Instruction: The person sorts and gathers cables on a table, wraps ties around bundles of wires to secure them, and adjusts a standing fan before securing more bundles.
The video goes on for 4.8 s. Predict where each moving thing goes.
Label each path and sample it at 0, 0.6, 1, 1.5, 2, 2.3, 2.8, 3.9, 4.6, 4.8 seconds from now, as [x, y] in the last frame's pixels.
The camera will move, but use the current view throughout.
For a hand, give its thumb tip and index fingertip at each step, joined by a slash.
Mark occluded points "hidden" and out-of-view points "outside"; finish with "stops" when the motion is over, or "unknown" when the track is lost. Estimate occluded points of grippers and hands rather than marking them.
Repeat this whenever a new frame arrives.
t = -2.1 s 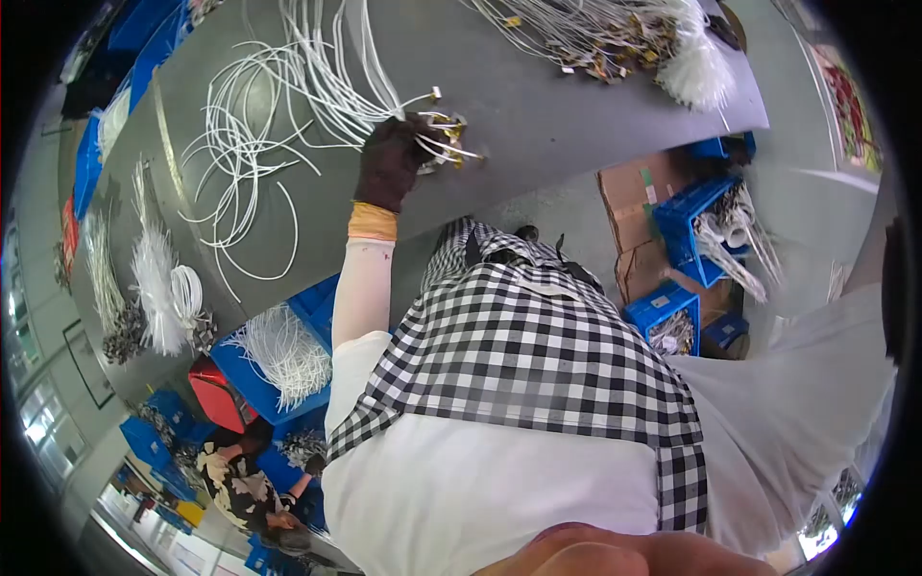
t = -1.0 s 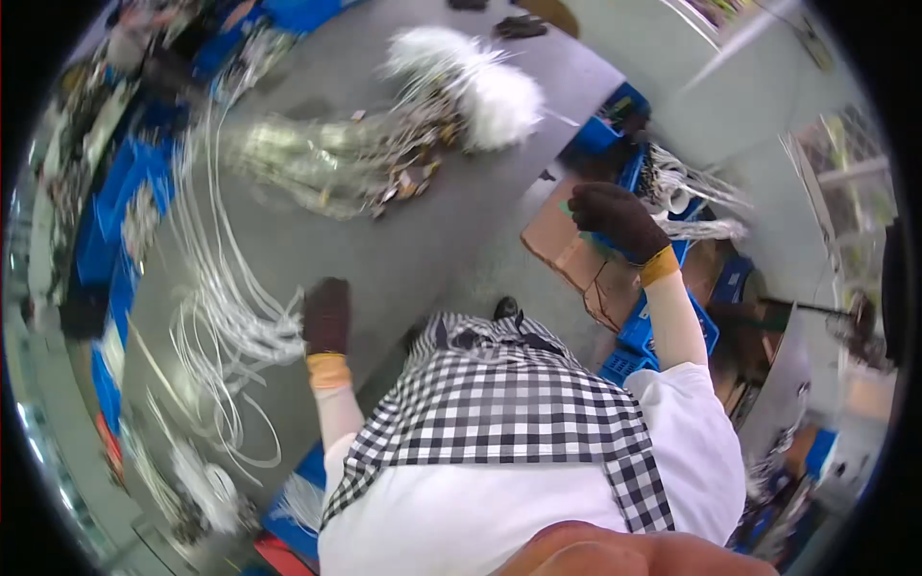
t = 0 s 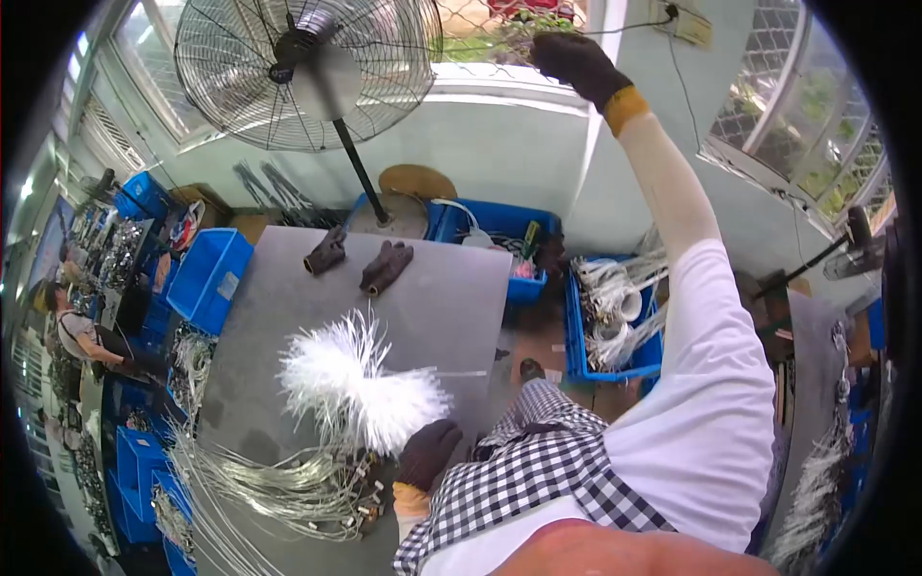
white cable bundle with gold connectors: [216, 540] [216, 540] [216, 540] [216, 540] [216, 540] [216, 540] [216, 540] [216, 540] outside outside
left hand: [459, 433]/[455, 428] [490, 294]/[485, 293] [484, 279]/[477, 276] [487, 293]/[479, 289] [485, 277]/[477, 272] [492, 282]/[487, 283] [526, 419]/[523, 425] outside outside outside
right hand: [549, 39]/[536, 40] [410, 1]/[409, 4] [369, 18]/[368, 20] [367, 30]/[366, 29] [376, 12]/[376, 12] outside [455, 354]/[454, 364] outside outside outside

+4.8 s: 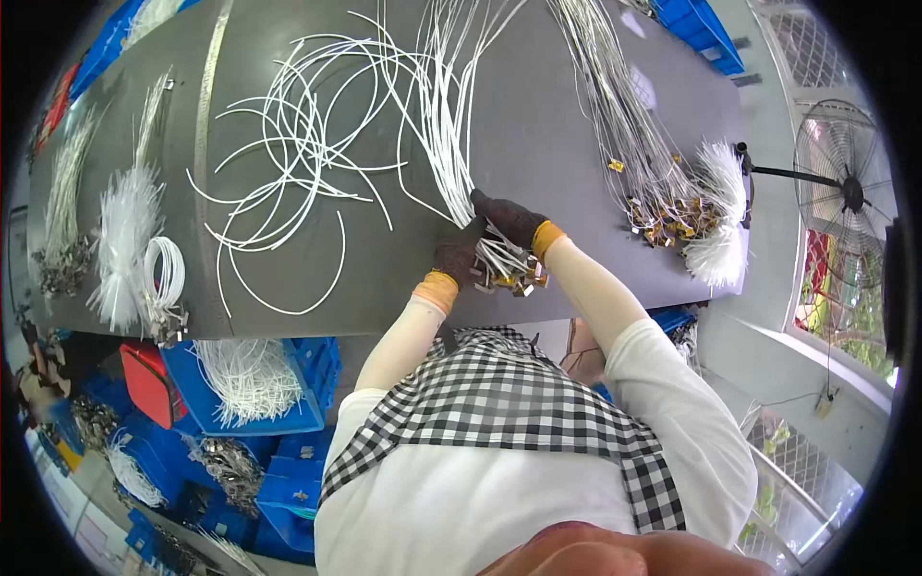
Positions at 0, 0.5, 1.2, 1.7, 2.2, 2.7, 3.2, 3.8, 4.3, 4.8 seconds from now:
white cable bundle with gold connectors: [454, 173] [486, 171] [558, 231] [567, 208] [611, 247] [598, 258] [531, 283] [515, 290] [495, 284] [516, 286]
left hand: [487, 251]/[481, 220] [518, 275]/[513, 264] [625, 231]/[625, 219] [668, 229]/[676, 235] [690, 323]/[688, 314] [674, 327]/[674, 318] [617, 330]/[630, 324] [599, 336]/[610, 327] [594, 336]/[604, 331] [610, 338]/[618, 335]
right hand: [477, 197]/[475, 221] [495, 233]/[493, 239] [590, 317]/[584, 320] [673, 326]/[662, 304] [663, 350]/[657, 334] [665, 352]/[658, 333] [627, 360]/[639, 338] [642, 360]/[622, 333] [592, 351]/[596, 323] [601, 356]/[610, 340]

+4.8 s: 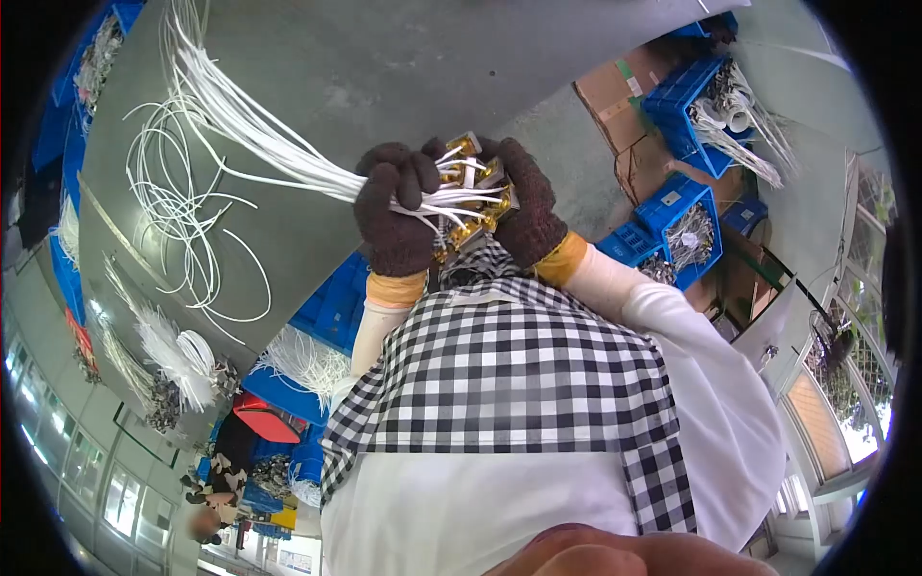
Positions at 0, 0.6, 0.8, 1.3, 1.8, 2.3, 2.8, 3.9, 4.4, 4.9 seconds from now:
white cable bundle with gold connectors: [329, 177] [363, 146] [371, 119] [384, 134] [368, 128] [359, 144] [335, 163] [383, 138] stops
left hand: [386, 172]/[403, 154] [437, 134]/[447, 116] [445, 120]/[449, 110] [370, 216]/[352, 184] [311, 255]/[348, 214] [320, 249]/[356, 220] [287, 233]/[293, 213] [384, 222]/[389, 209] [369, 229]/[360, 191] [363, 224]/[357, 210]
right hand: [475, 180]/[477, 147] [476, 205]/[463, 172] [500, 151]/[493, 128] [376, 162]/[368, 165] [349, 186]/[349, 189] [340, 216]/[333, 215] [337, 215]/[337, 215] [350, 190]/[364, 200] [358, 177]/[366, 194] [351, 185]/[360, 194]

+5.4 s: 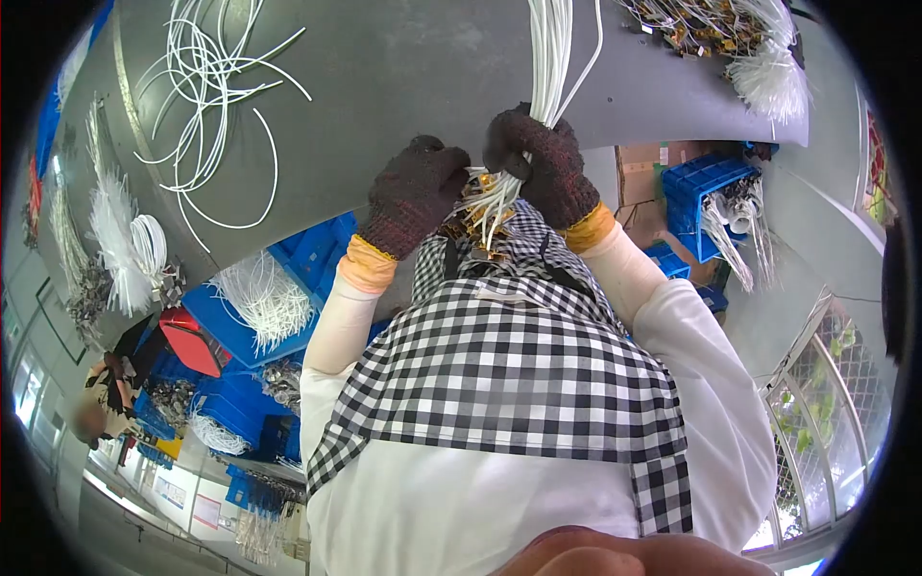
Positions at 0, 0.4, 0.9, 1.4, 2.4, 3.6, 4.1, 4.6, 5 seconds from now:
white cable bundle with gold connectors: [545, 108] [543, 109] [511, 91] [439, 91] [292, 116] [414, 126] [375, 129] [196, 81] hidden
left hand: [464, 179]/[460, 162] [431, 153]/[428, 127] [539, 120]/[514, 118] [483, 114]/[493, 118] [328, 134]/[358, 134] [408, 148]/[399, 148] [367, 153]/[365, 155] [246, 201]/[261, 202] [155, 305]/[170, 291]
right hand: [509, 133]/[507, 139] [502, 146]/[502, 142] [477, 127]/[480, 122] [529, 178]/[522, 132] [283, 74]/[283, 65] [425, 100]/[423, 96] [381, 99]/[383, 92] outside unknown

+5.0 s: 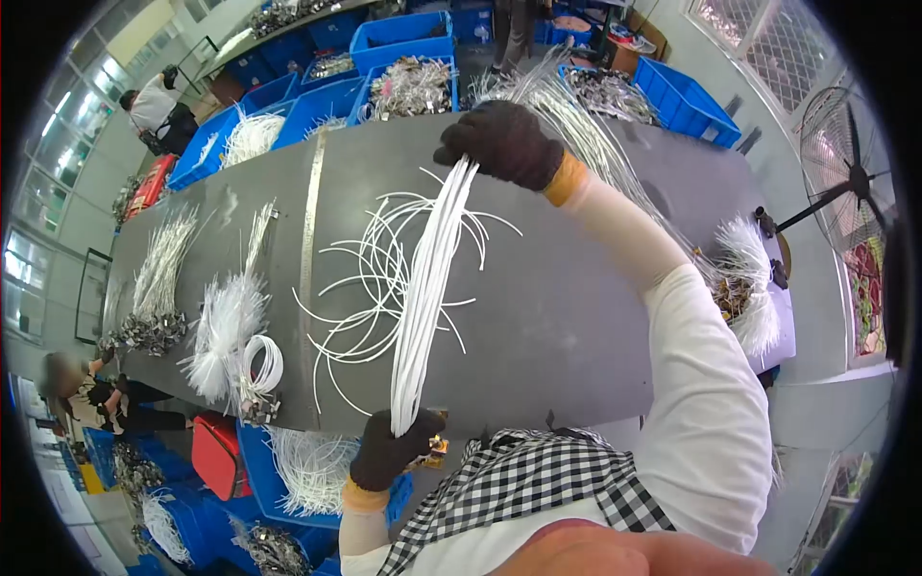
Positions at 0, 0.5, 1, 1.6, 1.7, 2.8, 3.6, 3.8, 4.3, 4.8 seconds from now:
white cable bundle with gold connectors: [429, 281] [387, 291] [497, 236] [558, 365] [553, 371] [505, 352] [520, 350] [548, 347] stops
left hand: [432, 423]/[437, 422] [389, 485]/[397, 476] [552, 383]/[552, 347] [578, 409]/[577, 393] [573, 407]/[570, 394] [507, 349]/[505, 342] [567, 342]/[563, 336] [578, 345]/[571, 342] [571, 345]/[564, 342] [571, 345]/[563, 344]
right hand: [454, 154]/[459, 147] [560, 57]/[542, 35] [615, 329]/[609, 311] [601, 396]/[587, 376] [585, 387]/[572, 367] [519, 337]/[519, 328] [584, 342]/[583, 338] [599, 342]/[601, 333] [737, 351]/[734, 351] [730, 361]/[728, 361]

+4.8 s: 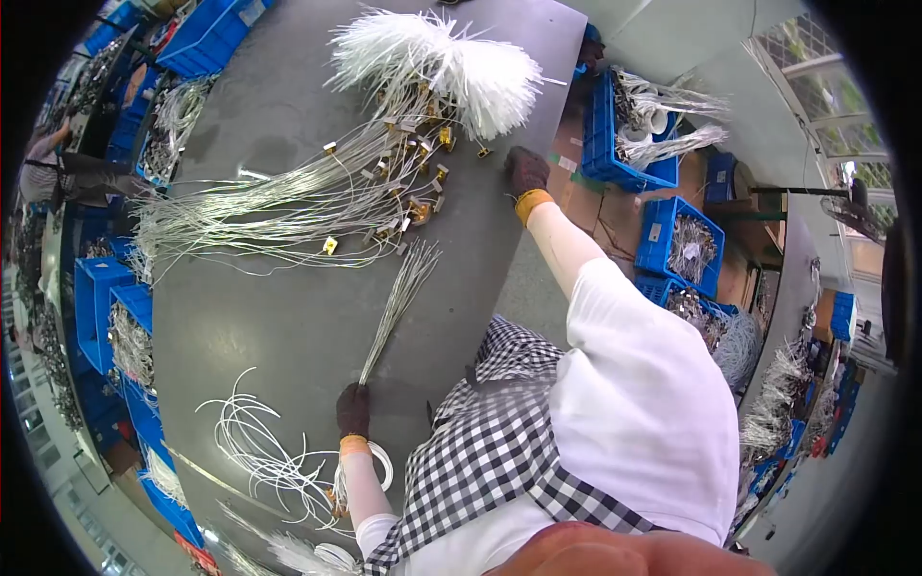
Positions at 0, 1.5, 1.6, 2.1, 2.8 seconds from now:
white cable bundle with gold connectors: [354, 415] [344, 440] [346, 437] [352, 416] [358, 399]
right hand: [510, 154]/[511, 150] [366, 396]/[340, 391] [373, 390]/[350, 379] [537, 131]/[540, 128] [487, 28]/[484, 28]

